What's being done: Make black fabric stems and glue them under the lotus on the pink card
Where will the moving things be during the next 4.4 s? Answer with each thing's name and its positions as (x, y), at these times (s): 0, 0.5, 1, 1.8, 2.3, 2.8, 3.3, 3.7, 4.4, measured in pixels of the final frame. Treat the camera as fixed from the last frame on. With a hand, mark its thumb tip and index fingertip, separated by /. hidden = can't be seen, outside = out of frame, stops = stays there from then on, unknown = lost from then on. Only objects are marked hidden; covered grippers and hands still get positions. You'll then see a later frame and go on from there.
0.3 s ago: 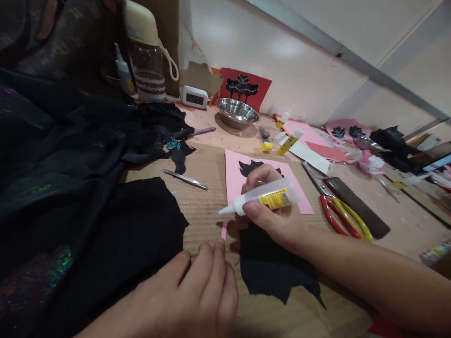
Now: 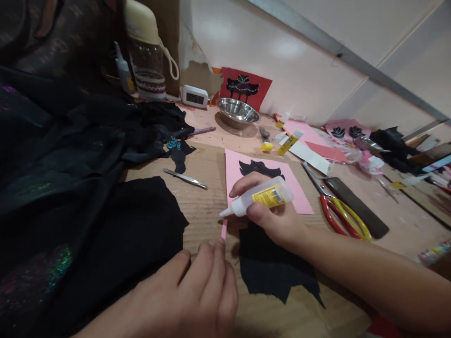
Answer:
white glue bottle with yellow label: (259, 198) (256, 202) (253, 202) (254, 190) (258, 202) (255, 205) (251, 198) (249, 199) (257, 213)
left hand: (216, 293)/(228, 267) (218, 296)/(231, 266) (219, 296)/(229, 267) (224, 293)/(229, 267) (225, 288)/(230, 267) (224, 293)/(230, 267) (222, 287)/(228, 265) (226, 284)/(230, 263) (223, 293)/(229, 268)
right hand: (246, 206)/(237, 198) (241, 197)/(238, 210) (240, 197)/(239, 215) (236, 197)/(245, 185) (263, 203)/(239, 207) (231, 205)/(241, 210) (240, 185)/(238, 201) (235, 190)/(235, 206) (228, 221)/(238, 221)

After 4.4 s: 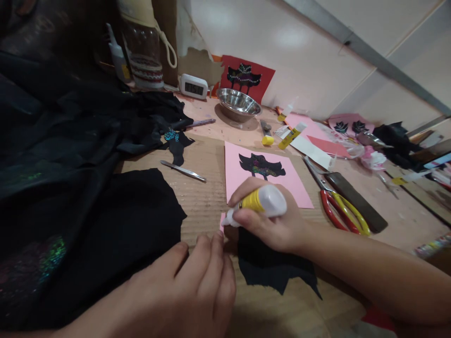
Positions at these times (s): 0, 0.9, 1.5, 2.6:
white glue bottle with yellow label: (256, 206) (256, 183) (264, 197) (255, 201)
right hand: (227, 213)/(237, 214) (240, 197)/(237, 180) (251, 194)/(252, 191) (232, 196)/(238, 205)

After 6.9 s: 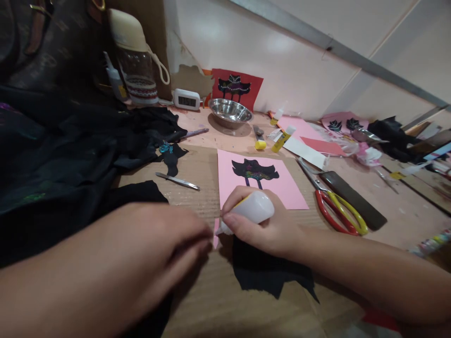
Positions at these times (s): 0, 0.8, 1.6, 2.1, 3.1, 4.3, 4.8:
white glue bottle with yellow label: (247, 212) (254, 221) (246, 220) (265, 236) (270, 126) (229, 128) (229, 128)
narrow pink paper strip: (216, 234) (217, 235) (216, 236) (217, 236) (219, 226) (220, 223) (219, 222)
left hand: (205, 235)/(213, 248) (210, 224)/(216, 232) (211, 223)/(216, 230) (210, 226)/(218, 231) (208, 219)/(222, 221) (206, 217)/(222, 216) (209, 217)/(222, 217)
right hand: (217, 224)/(227, 222) (219, 239)/(231, 233) (215, 234)/(224, 229) (232, 259)/(236, 249) (288, 117)/(258, 122) (253, 128)/(253, 122) (235, 135)/(234, 129)

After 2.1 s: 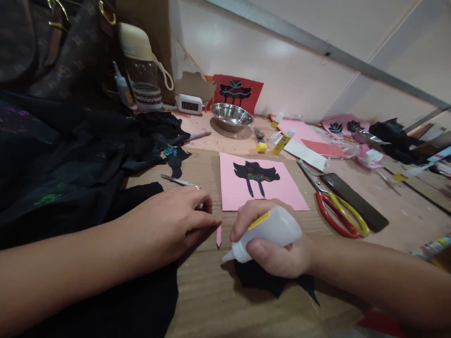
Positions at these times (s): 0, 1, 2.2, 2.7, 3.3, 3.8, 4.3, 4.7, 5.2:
white glue bottle with yellow label: (265, 234) (267, 132) (232, 125) stops
narrow pink paper strip: (219, 236) (221, 226) (222, 223) stops
left hand: (212, 226)/(220, 231) (210, 219)/(224, 221) (209, 218)/(224, 216) (211, 217)/(224, 217) (208, 216)/(223, 215) (211, 216)/(224, 215) (214, 217)/(222, 216) stops
right hand: (234, 255)/(238, 246) (285, 123)/(257, 126) (254, 131)/(254, 126) (236, 139)/(236, 133) (243, 135)/(245, 129) (245, 116)/(246, 113) (233, 115)/(233, 109) (233, 116)/(233, 110) unknown

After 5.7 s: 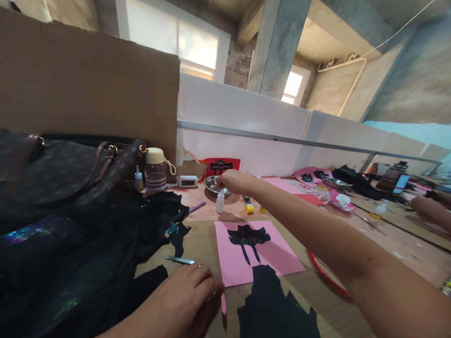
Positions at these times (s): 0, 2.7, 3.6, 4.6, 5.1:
narrow pink paper strip: (223, 303) (221, 305) (221, 309) (222, 317) (221, 313)
left hand: (212, 296)/(223, 294) (205, 298)/(219, 301) (210, 303)/(219, 304) (212, 303)/(220, 309) (210, 291)/(214, 300)
right hand: (219, 193)/(219, 187) (203, 188)/(205, 182) (242, 332)/(240, 337) outside outside/(224, 337)

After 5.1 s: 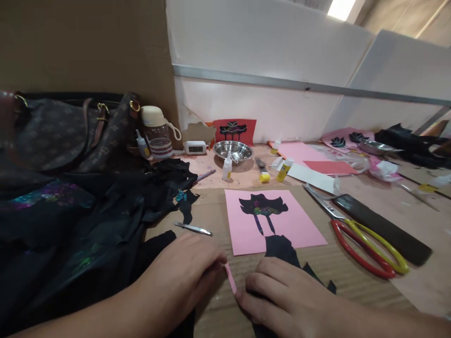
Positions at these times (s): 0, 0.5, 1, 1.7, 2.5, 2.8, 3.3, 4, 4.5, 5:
jagged plain black fabric piece: (285, 263) (285, 263) (285, 263) (285, 263) (291, 310) (286, 304) (257, 292) (247, 278) (239, 278) (243, 276)
small black fabric scrap with teal sequins: (185, 204) (185, 204) (187, 202) (183, 187) hidden hidden hidden hidden hidden hidden
left hand: (219, 260)/(224, 268) (223, 262)/(220, 271) (175, 195)/(188, 187) (180, 183)/(182, 171) outside outside outside outside outside outside
right hand: (259, 319)/(234, 304) (259, 310)/(238, 316) (251, 314)/(239, 332) (253, 329)/(244, 329) (282, 260)/(279, 259) (287, 260)/(281, 259) (241, 246)/(239, 248) (231, 240)/(232, 237) (219, 243)/(221, 240) (229, 242)/(231, 240)

